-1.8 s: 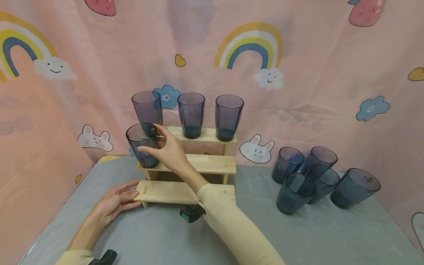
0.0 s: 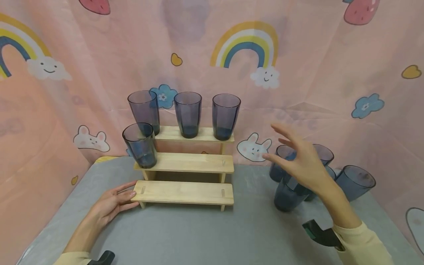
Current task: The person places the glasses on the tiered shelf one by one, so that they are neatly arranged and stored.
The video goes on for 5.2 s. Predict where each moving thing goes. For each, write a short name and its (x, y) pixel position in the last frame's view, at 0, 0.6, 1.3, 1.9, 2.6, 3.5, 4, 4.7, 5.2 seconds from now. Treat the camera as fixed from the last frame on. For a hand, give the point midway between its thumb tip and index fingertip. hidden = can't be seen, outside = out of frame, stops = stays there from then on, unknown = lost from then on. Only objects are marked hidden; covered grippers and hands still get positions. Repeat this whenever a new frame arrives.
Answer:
translucent blue-gray glass: (354, 183) (354, 183) (354, 183) (351, 187) (368, 155) (321, 134) (283, 132) (228, 139) (201, 148)
right hand: (273, 141) (360, 158) (364, 180) (362, 182) (381, 154) (337, 135) (298, 135) (241, 141) (213, 149)

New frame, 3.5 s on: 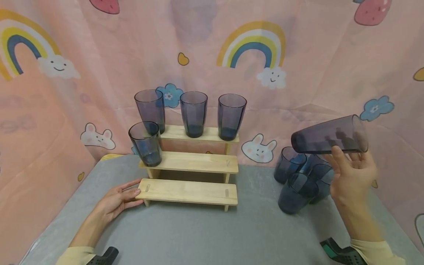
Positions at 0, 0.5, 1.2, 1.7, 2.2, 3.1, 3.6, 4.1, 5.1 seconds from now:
translucent blue-gray glass: (330, 136) (290, 133) (233, 140) (206, 148) (196, 146) (187, 145) stops
right hand: (344, 137) (305, 137) (246, 141) (217, 149) (205, 143) (197, 139) (209, 139) (245, 150) (343, 170)

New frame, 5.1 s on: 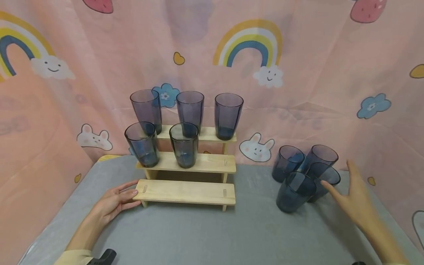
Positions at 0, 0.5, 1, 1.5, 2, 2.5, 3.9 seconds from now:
translucent blue-gray glass: (325, 183) (325, 183) (324, 183) (331, 178) (343, 164) (342, 150) (269, 143)
right hand: (340, 169) (330, 178) (327, 178) (336, 175) (351, 162) (350, 152) (281, 144)

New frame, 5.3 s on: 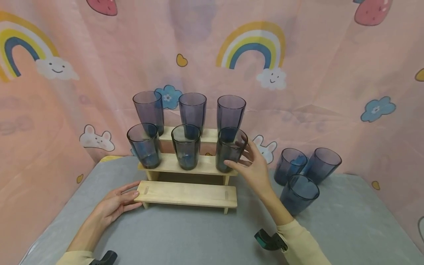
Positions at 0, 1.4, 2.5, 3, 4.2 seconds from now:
translucent blue-gray glass: (323, 165) (323, 165) (323, 165) (322, 166) (325, 146)
right hand: (239, 148) (280, 160) (330, 163) (331, 164) (330, 149)

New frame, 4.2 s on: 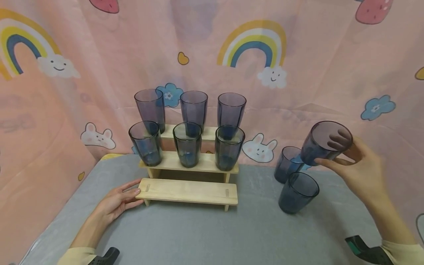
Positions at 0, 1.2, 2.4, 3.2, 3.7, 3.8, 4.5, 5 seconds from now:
translucent blue-gray glass: (326, 144) (263, 159) (179, 176) (152, 177) (145, 176) (144, 176) stops
right hand: (331, 147) (271, 161) (188, 176) (162, 177) (157, 173) (156, 174) (159, 175) (181, 187)

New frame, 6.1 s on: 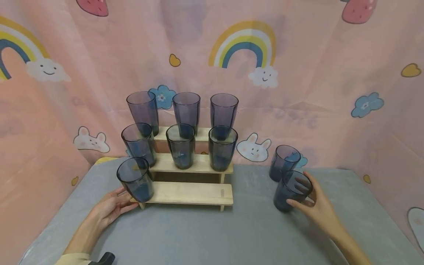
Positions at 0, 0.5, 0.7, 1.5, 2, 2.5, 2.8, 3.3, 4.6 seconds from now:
translucent blue-gray glass: (292, 191) (292, 192) (291, 191) (270, 174) (233, 177) (206, 181) (196, 183) (185, 180) (179, 180)
right hand: (302, 181) (300, 183) (299, 183) (287, 175) (247, 178) (218, 181) (206, 183) (192, 177) (218, 168)

